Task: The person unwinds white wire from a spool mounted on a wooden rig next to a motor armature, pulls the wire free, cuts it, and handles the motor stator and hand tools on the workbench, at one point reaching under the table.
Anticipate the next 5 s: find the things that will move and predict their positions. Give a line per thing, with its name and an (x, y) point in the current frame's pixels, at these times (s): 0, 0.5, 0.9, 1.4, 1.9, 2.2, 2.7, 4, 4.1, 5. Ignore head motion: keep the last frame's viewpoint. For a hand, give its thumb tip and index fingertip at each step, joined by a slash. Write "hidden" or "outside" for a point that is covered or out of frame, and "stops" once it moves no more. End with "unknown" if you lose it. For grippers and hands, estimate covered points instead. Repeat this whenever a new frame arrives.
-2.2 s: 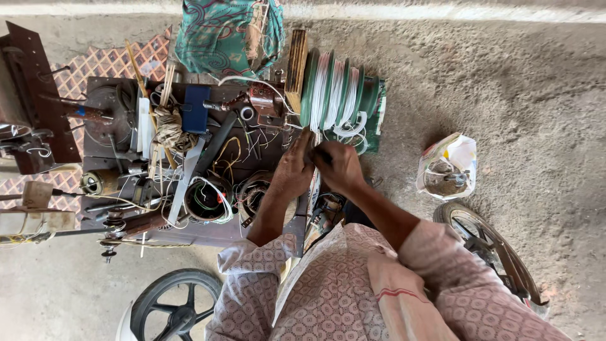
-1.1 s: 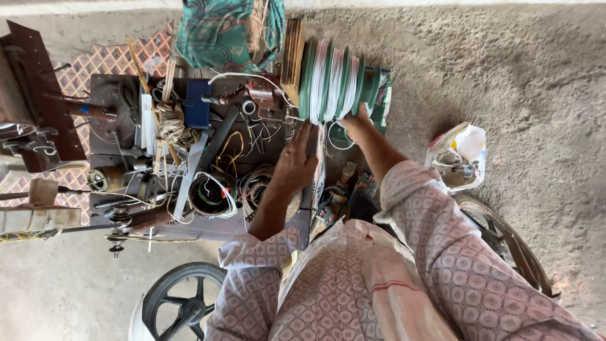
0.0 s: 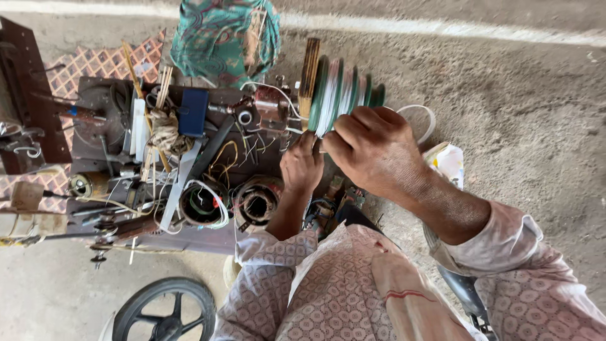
long white wire: (324, 134) (340, 67) (331, 149) (326, 131) (343, 67) (329, 147) (331, 106) (341, 46) (340, 51) (326, 72)
left hand: (320, 143)/(314, 137) (321, 142)/(317, 135) (314, 147)/(318, 137) (312, 146)/(317, 132) (314, 154)/(317, 131) (312, 150)/(319, 132) (310, 148)/(318, 129) (325, 133)/(320, 124) (324, 132)/(319, 126) (293, 147)/(296, 151)
right hand: (333, 140)/(352, 146) (337, 51)/(350, 53) (321, 134)/(323, 135) (327, 125)/(345, 142) (336, 54)/(342, 63) (322, 135)/(325, 142) (330, 108)/(361, 96) (347, 39)/(371, 26) (343, 37)/(364, 36) (345, 64)/(350, 58)

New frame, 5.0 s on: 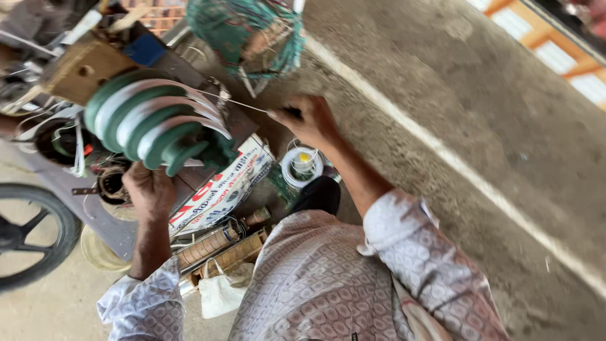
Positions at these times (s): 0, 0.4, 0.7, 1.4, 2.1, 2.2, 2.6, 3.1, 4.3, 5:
green stepped winding spool on wooden arm: (151, 121) (155, 137) (151, 134) (168, 103) (140, 13) outside (105, 44) (121, 84) (127, 136) (121, 124)
long white wire: (248, 106) (240, 112) (233, 114) (233, 114) (222, 118) (219, 127) (252, 148) (255, 152) (214, 121) (224, 115)
left hand: (158, 152)/(167, 159) (166, 173)/(174, 174) (175, 182)/(171, 174) (228, 186)/(219, 185) (206, 122)/(175, 134) (206, 115)/(179, 132) (180, 136)/(178, 152) (191, 158)/(196, 154) (216, 156)/(217, 159) (219, 157)/(212, 162)
right hand: (271, 112)/(286, 112) (264, 112)/(279, 114) (252, 106)/(270, 107) (263, 98)/(274, 98) (239, 95)/(247, 96) (235, 101)/(245, 100) (268, 126)/(271, 124) (276, 113)/(275, 121) (92, 33)/(81, 28) (84, 32)/(85, 31)

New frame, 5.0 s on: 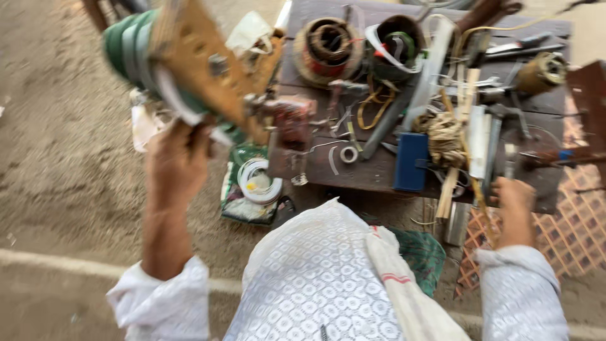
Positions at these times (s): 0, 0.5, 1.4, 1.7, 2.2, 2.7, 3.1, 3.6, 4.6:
green stepped winding spool on wooden arm: (161, 64) (172, 70) (183, 69) (182, 69) (179, 72) (177, 69) (174, 71) (168, 76) (174, 61)
long white wire: (235, 168) (223, 176) (222, 188) (225, 182) (233, 173) (229, 165) (227, 162) (220, 156) (220, 156)
dark-handled pliers: (509, 163) (357, 194) (272, 149) (263, 161) (253, 200) (248, 192) (253, 194) (284, 200) (380, 153)
left hand: (205, 128)/(212, 121) (221, 121)/(214, 124) (230, 117)/(220, 121) (231, 117)/(219, 125) (230, 118)/(217, 125) (226, 119)/(219, 123) (223, 120)/(219, 119) (221, 121)/(215, 118) (224, 119)/(223, 112)
right hand: (494, 173)/(495, 175) (361, 220)/(351, 177) (261, 178)/(270, 164) (251, 180)/(269, 170) (253, 222)/(246, 216) (253, 219)/(241, 209) (253, 215)/(257, 214) (289, 221)/(295, 220) (253, 171)/(253, 156)

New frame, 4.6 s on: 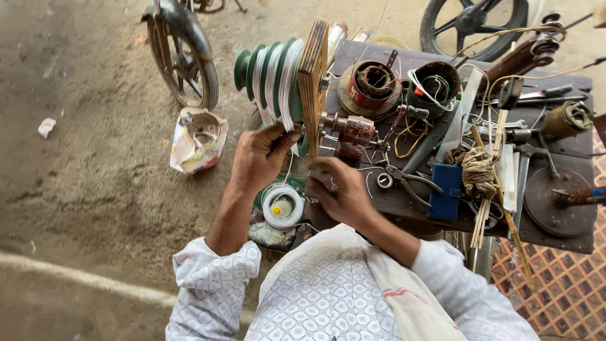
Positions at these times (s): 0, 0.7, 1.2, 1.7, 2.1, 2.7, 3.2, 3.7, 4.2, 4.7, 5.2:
green stepped winding spool on wooden arm: (273, 83) (284, 77) (286, 76) (281, 77) (276, 80) (278, 82) (268, 81) (264, 79) (261, 80) (256, 88) (274, 99)
long white wire: (289, 166) (310, 137) (299, 136) (299, 142) (302, 152) (298, 146) (291, 141) (286, 138) (281, 138) (279, 139) (276, 142)
left hand: (298, 134)/(296, 128) (311, 143)/(304, 142) (302, 146)/(306, 121) (293, 138)/(287, 134) (312, 169)/(307, 168) (288, 156)/(286, 128) (279, 148)/(289, 131) (278, 142)/(285, 128) (275, 140)/(272, 134) (271, 137)/(265, 131) (279, 148)/(277, 159)
right hand: (312, 182)/(315, 169) (322, 164)/(317, 149) (313, 155)/(309, 133) (310, 157)/(301, 142) (313, 161)/(317, 148) (321, 163)/(312, 143) (311, 162)/(297, 132) (298, 152)/(292, 139) (293, 150)/(284, 136) (291, 156)/(286, 139) (391, 200)/(391, 195)

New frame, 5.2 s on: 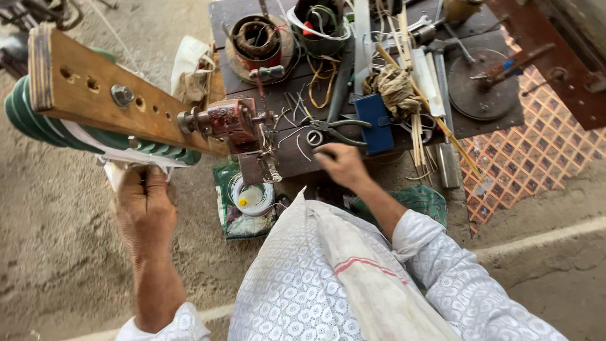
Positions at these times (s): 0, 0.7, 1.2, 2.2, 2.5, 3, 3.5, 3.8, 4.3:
green stepped winding spool on wooden arm: (76, 128) (60, 109) stops
long white wire: (147, 159) (163, 192) (163, 192) (128, 189) (100, 219) stops
short white tie wire: (301, 147) (300, 150) (293, 135) (185, 209) (172, 200) (176, 172) (176, 167) (176, 161) (173, 151)
left hand: (152, 164)/(161, 175) (251, 228)/(257, 234) (226, 226)/(228, 229) (172, 191)/(175, 188) (145, 177)/(139, 159) (120, 122)/(151, 111) (144, 117)/(174, 115) (149, 124)/(176, 115) (149, 134)/(157, 107)
right hand: (316, 156)/(315, 150) (297, 145)/(293, 137) (301, 123)/(303, 119) (206, 219)/(194, 209) (191, 208)/(187, 201) (184, 179)/(187, 172) (183, 168)/(186, 163) (185, 165)/(186, 158) (188, 160)/(184, 154)

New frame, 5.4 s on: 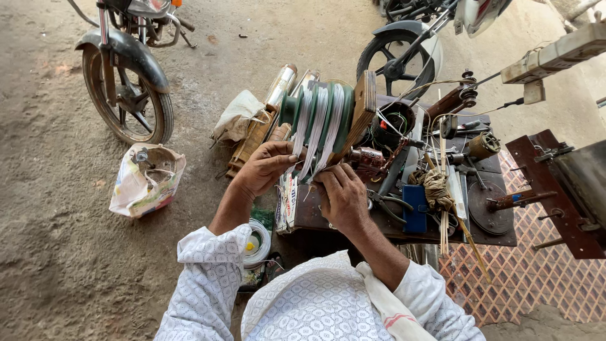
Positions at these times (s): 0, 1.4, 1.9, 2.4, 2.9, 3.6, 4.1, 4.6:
short white tie wire: (303, 163) (301, 167) (304, 168) (317, 174) (311, 170) (304, 168) stops
left hand: (294, 159)/(302, 154) (306, 167)/(314, 152) (314, 169)/(314, 157) (314, 169)/(317, 161) (316, 170)/(317, 163) (313, 173)/(315, 164) (300, 169)/(308, 157) (301, 168)/(312, 157)
right hand: (317, 186)/(319, 179) (313, 172)/(310, 167) (317, 174)/(312, 165) (320, 174)/(328, 169) (317, 173)/(315, 168) (306, 171)/(302, 167) (310, 170)/(308, 162) (317, 171)/(308, 161)

